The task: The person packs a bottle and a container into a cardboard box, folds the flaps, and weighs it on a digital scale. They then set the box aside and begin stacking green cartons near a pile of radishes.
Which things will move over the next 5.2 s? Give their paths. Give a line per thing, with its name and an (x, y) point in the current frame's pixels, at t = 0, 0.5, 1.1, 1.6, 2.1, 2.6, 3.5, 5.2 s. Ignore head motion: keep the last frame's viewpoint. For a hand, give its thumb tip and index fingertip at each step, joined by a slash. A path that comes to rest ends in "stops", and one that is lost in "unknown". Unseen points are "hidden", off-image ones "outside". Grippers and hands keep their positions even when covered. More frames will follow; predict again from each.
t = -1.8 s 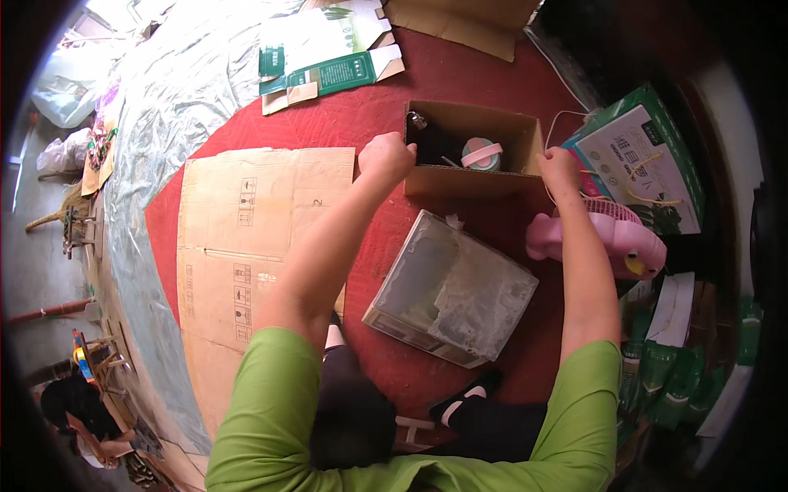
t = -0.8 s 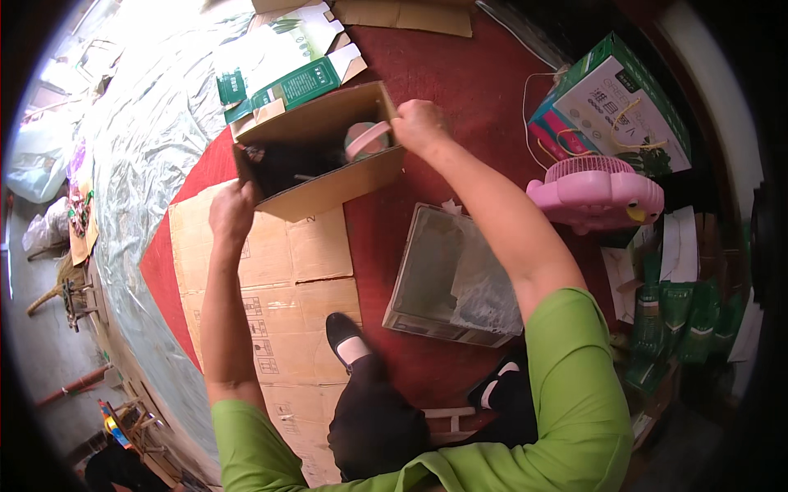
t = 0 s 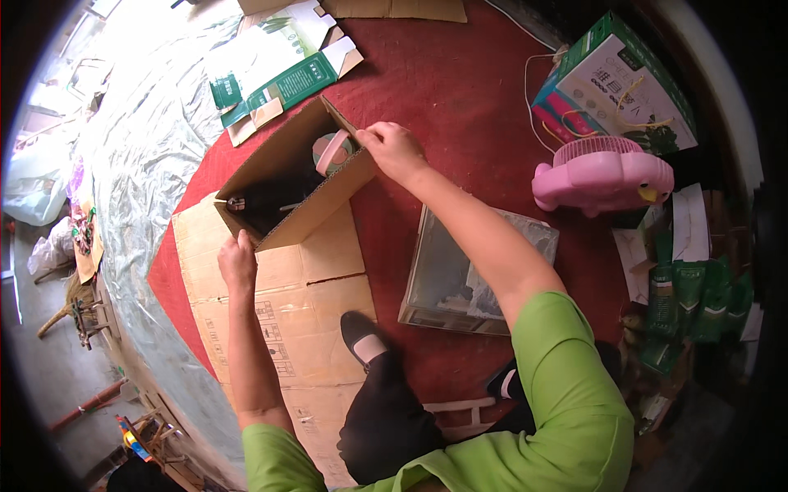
open brown cardboard box: (295, 175) (284, 181) (286, 183) (274, 186) (263, 184) (284, 186) stops
pale green bottle with pink strap: (334, 154) (334, 154) (334, 154) (334, 154) (318, 163) (324, 158) (335, 155) hidden
left hand: (240, 232)/(244, 246) (237, 230)/(217, 227) (238, 236)/(235, 232) (226, 244)/(216, 235) (309, 165)/(304, 170) (308, 157)/(305, 169) (353, 286)/(354, 272) (527, 399)/(527, 389)
right hand: (361, 137)/(368, 139) (384, 298)/(381, 296) (358, 148)/(342, 128) (347, 164)/(335, 163) (353, 180)/(348, 145) (356, 183)/(346, 149) (566, 303)/(562, 291) (753, 292)/(754, 287)

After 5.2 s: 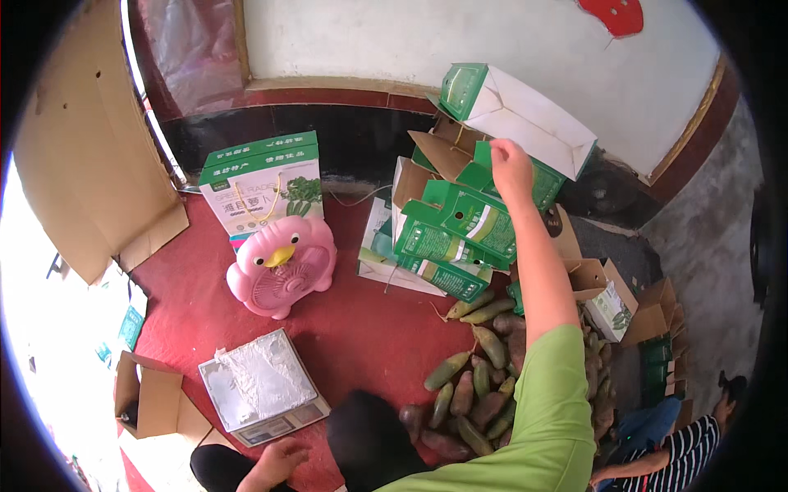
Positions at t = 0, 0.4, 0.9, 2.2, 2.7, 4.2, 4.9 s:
green and white gift carton: (517, 118) (517, 118) (517, 118) (517, 118) (501, 105) (430, 114) (407, 144)
left hand: (306, 455)/(308, 448) (285, 454)/(288, 449) (285, 456)/(285, 454) (289, 457)/(288, 454) (286, 457)/(287, 454) (280, 450)/(279, 445) (274, 460)/(273, 454)
right hand: (495, 148)/(495, 143) (568, 165)/(590, 173) (562, 166)/(582, 176) (564, 166)/(574, 168) (546, 158)/(566, 155) (499, 98)/(500, 112) (464, 44)/(464, 33)

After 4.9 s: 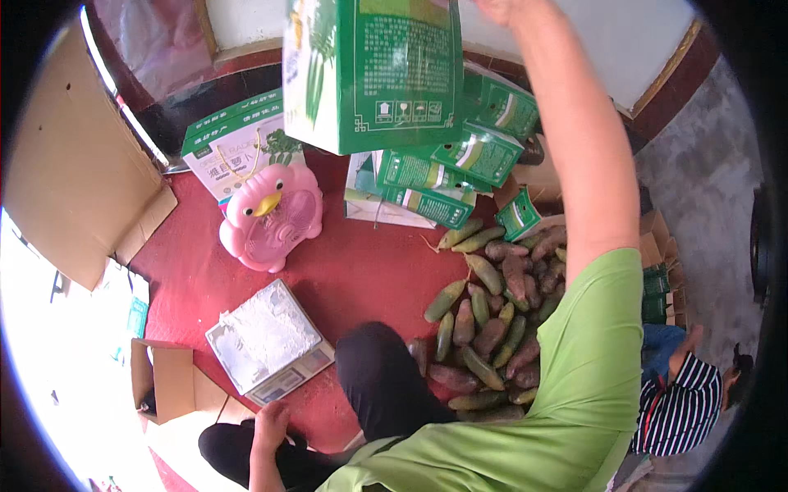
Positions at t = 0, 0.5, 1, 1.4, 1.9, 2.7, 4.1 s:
green and white gift carton: (372, 71) (141, 269) (182, 397) (204, 361) (220, 362) stops
left hand: (286, 412)/(285, 406) (193, 417)/(177, 405) (175, 449)/(150, 437) (201, 415)/(200, 411) (220, 397)/(218, 389) outside outside
right hand: outside (178, 277)/(137, 239) (259, 386)/(243, 383) (288, 314)/(271, 305) (306, 305)/(294, 295) outside outside

